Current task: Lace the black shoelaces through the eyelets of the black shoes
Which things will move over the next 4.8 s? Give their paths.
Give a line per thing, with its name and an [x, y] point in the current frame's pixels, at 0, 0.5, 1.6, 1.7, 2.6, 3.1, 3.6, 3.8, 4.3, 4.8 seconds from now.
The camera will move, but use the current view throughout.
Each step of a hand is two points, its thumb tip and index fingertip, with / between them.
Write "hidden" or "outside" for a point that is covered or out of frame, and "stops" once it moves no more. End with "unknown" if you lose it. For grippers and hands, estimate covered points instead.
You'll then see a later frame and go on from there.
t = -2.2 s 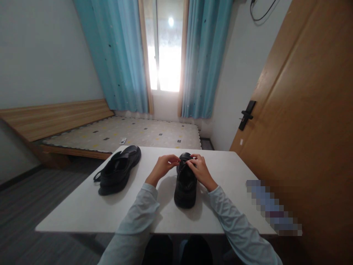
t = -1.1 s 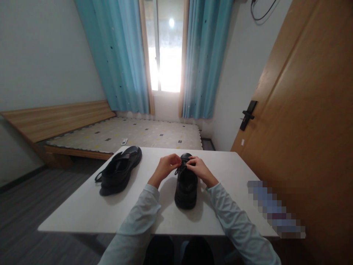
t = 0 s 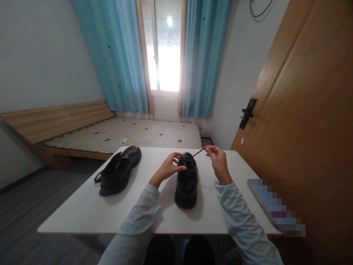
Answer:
black shoelace: [194, 155] [195, 156] [191, 163] [191, 163] [189, 164] [188, 163] [187, 162] [188, 163] [187, 165] [188, 167]
left hand: [186, 168]/[182, 157] [185, 172]/[182, 159] [185, 170]/[184, 157] [185, 169]/[184, 158] [188, 169]/[189, 166] [188, 168]/[188, 167] [185, 162]/[185, 162] [184, 160]/[185, 162] [186, 167]/[184, 167] [188, 177]/[185, 177]
right hand: [206, 147]/[205, 150] [214, 146]/[213, 148] [195, 163]/[195, 165] [196, 163]/[194, 165] [191, 165]/[191, 162] [188, 170]/[189, 159] [190, 170]/[192, 160] [190, 170]/[193, 160] [191, 170]/[195, 162] [191, 171]/[196, 163]

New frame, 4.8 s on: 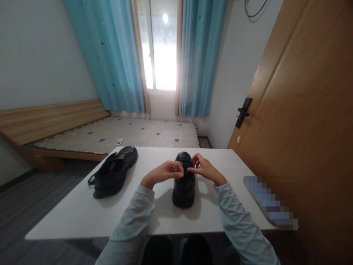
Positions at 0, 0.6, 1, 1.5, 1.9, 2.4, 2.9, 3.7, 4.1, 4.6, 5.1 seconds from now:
left hand: [184, 176]/[181, 176] [177, 156]/[177, 159] [178, 157]/[176, 159] [181, 158]/[177, 159] [179, 158]/[176, 161] [177, 159]/[173, 162] [177, 160]/[173, 162] [182, 160]/[180, 161] [180, 160]/[178, 162] [177, 160]/[175, 162] [176, 162]/[178, 162]
right hand: [187, 170]/[193, 162] [191, 158]/[193, 160] [190, 158]/[192, 160] [188, 159]/[190, 160] [191, 158]/[193, 159] [193, 158]/[195, 160] [191, 161]/[194, 163] [188, 161]/[189, 163] [191, 162]/[192, 164] [195, 164]/[193, 161] [193, 165]/[193, 164]

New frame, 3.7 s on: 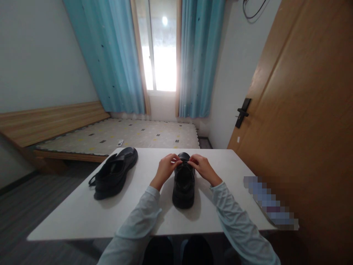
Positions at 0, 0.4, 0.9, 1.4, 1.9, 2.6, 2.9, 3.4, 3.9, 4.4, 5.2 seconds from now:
left hand: [182, 161]/[180, 162] [181, 161]/[179, 163] [177, 161]/[175, 163] [177, 163]/[179, 163] [176, 161]/[174, 163] [174, 163]/[173, 165] [173, 160]/[173, 161] [184, 165]/[183, 164] [183, 164]/[180, 166] [177, 165]/[174, 168] [183, 163]/[181, 161]
right hand: [188, 162]/[190, 164] [191, 163]/[193, 165] [195, 165]/[193, 162] [193, 166]/[194, 165] [196, 163]/[199, 163] [195, 167]/[198, 167] [194, 167]/[196, 166] [190, 160]/[192, 160] [188, 164]/[190, 165] [195, 165]/[199, 167] [187, 162]/[190, 166]

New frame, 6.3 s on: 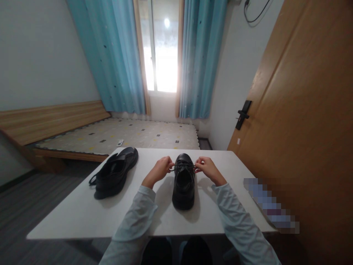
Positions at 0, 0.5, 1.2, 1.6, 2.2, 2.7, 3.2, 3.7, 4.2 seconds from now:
left hand: [174, 163]/[171, 167] [173, 167]/[170, 170] [173, 168]/[170, 171] [176, 163]/[174, 165] [186, 177]/[190, 176] [189, 175]/[189, 175] [188, 171]/[188, 169] [186, 171]/[187, 169] [187, 174]/[188, 174]
right hand: [194, 164]/[199, 166] [195, 169]/[199, 169] [195, 170]/[197, 170] [192, 163]/[194, 159] [192, 167]/[188, 162] [193, 166]/[189, 162] [193, 166]/[188, 162] [192, 165]/[187, 162] [188, 169]/[186, 161]

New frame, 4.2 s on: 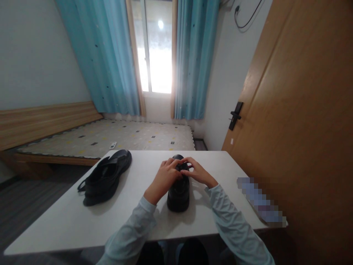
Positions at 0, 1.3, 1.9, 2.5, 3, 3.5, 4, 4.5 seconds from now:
black shoelace: [183, 166] [180, 170] [180, 173] [179, 180] [181, 180] [173, 158] [170, 159] [169, 164]
left hand: [181, 176]/[182, 176] [183, 170]/[184, 167] [185, 185]/[191, 188] [178, 190]/[188, 194] [183, 191]/[194, 194] [170, 147]/[170, 144] [166, 149]/[162, 144] [164, 152]/[159, 147]
right hand: [182, 171]/[181, 163] [173, 174]/[175, 162] [175, 173]/[175, 161] [172, 176]/[174, 162] [173, 175]/[175, 162] [172, 176]/[175, 161] [178, 167]/[177, 168] [180, 163]/[180, 164]

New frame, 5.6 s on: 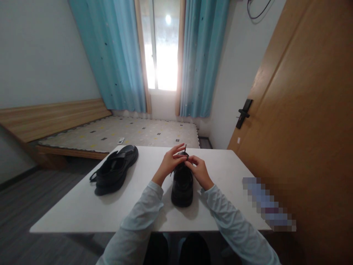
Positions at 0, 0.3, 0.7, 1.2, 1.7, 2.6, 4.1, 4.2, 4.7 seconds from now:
black shoelace: [185, 156] [185, 157] [187, 158] [186, 157] [187, 157] [187, 159] [184, 163] stops
left hand: [187, 159]/[185, 144] [184, 157]/[183, 157] [185, 161]/[184, 164] [185, 165]/[184, 161] [185, 164]/[184, 163] [184, 160]/[181, 162] [177, 151]/[173, 155] stops
right hand: [185, 161]/[185, 162] [186, 160]/[187, 160] [187, 160]/[189, 159] [186, 160]/[188, 158] [188, 158]/[190, 157] [192, 156]/[193, 155] [196, 154]/[197, 158] stops

